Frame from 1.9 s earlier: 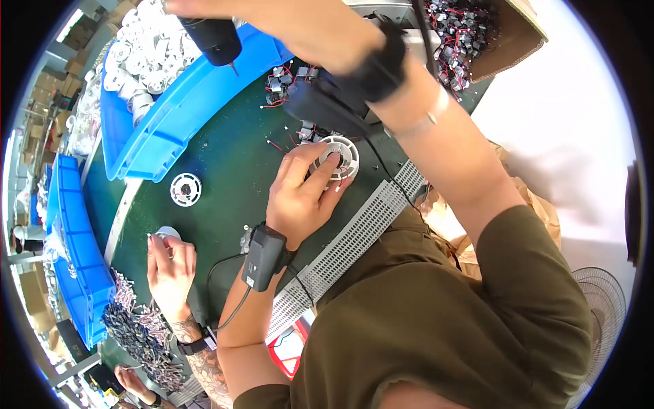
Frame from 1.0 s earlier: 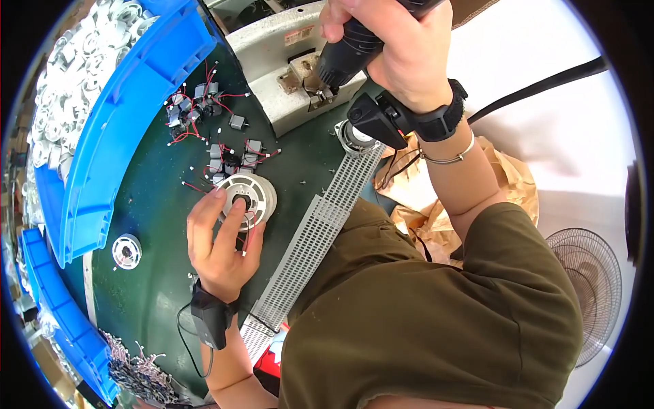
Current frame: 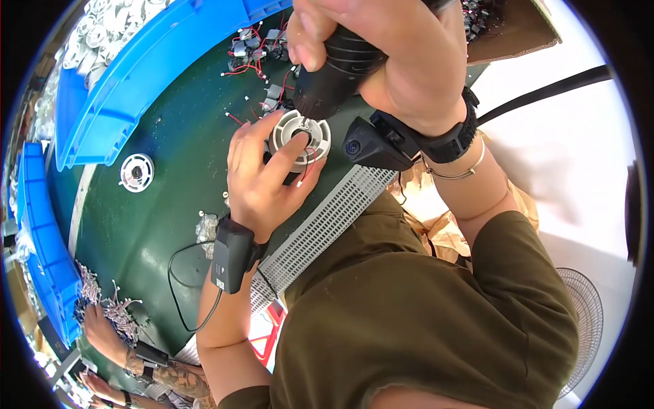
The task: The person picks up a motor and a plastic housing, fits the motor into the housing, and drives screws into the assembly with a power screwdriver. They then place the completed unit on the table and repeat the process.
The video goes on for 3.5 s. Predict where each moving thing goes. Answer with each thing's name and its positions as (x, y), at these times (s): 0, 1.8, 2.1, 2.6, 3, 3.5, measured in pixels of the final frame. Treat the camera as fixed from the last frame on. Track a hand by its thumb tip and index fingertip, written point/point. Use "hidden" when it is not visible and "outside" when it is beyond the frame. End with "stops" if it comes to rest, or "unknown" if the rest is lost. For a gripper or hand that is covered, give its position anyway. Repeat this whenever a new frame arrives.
black power screwdriver: (342, 61) hidden hidden (121, 2) stops
round white plastic housing with motor: (301, 138) (130, 185) stops
small gray motor with wires: hidden hidden (214, 120) (284, 94) (299, 78) (310, 100)
left hand: (310, 162)/(300, 139) (259, 159)/(241, 139) (199, 131)/(208, 119) (85, 64)/(78, 64) (133, 43)/(123, 53) (137, 67)/(126, 58)

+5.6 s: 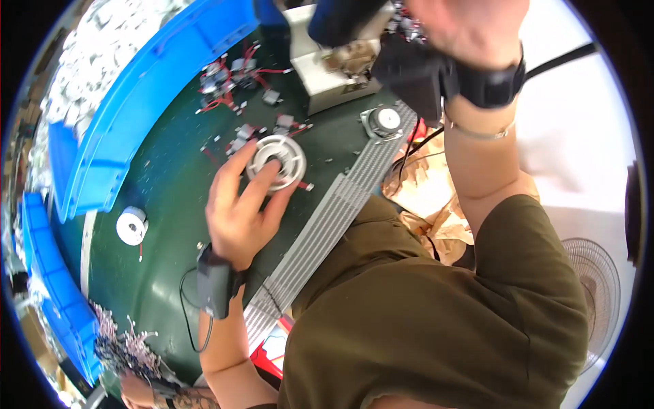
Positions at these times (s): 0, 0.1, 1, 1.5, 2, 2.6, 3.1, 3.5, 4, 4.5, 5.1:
black power screwdriver: (342, 18) (392, 32) (389, 42) (379, 61) (327, 73) (337, 75) (336, 34) (296, 39) (102, 25) stops
small gray motor with wires: (273, 163) (275, 162) (274, 164) (276, 162) (266, 167) (273, 161) (141, 190) (127, 231) (116, 280) hidden hidden
round white plastic housing: (277, 162) (274, 164) (272, 167) (278, 162) (274, 164) (281, 160) (143, 186) (124, 269) stops
small gray motor with wires: hidden hidden hidden hidden hidden hidden hidden hidden (222, 137) (240, 137) (291, 64)
left hand: (286, 185)/(275, 166) (278, 189)/(271, 167) (273, 194)/(269, 169) (289, 184)/(275, 164) (293, 183)/(278, 164) (295, 184)/(282, 163) (169, 185)/(146, 183) (231, 177)/(211, 162) (223, 157)/(202, 129) (124, 79)/(124, 64) (189, 169)/(174, 144)

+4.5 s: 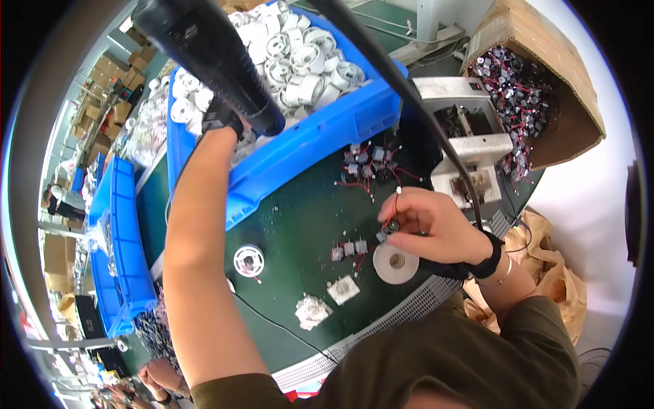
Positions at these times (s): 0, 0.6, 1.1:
small gray motor with wires: (387, 230) (445, 196) (410, 247)
round white plastic housing: hidden (364, 230) (400, 255)
left hand: (265, 107)/(265, 91) (342, 241)/(340, 221) (403, 268)/(400, 231)
right hand: (396, 242)/(385, 220) (456, 207)/(442, 177) (417, 255)/(409, 240)

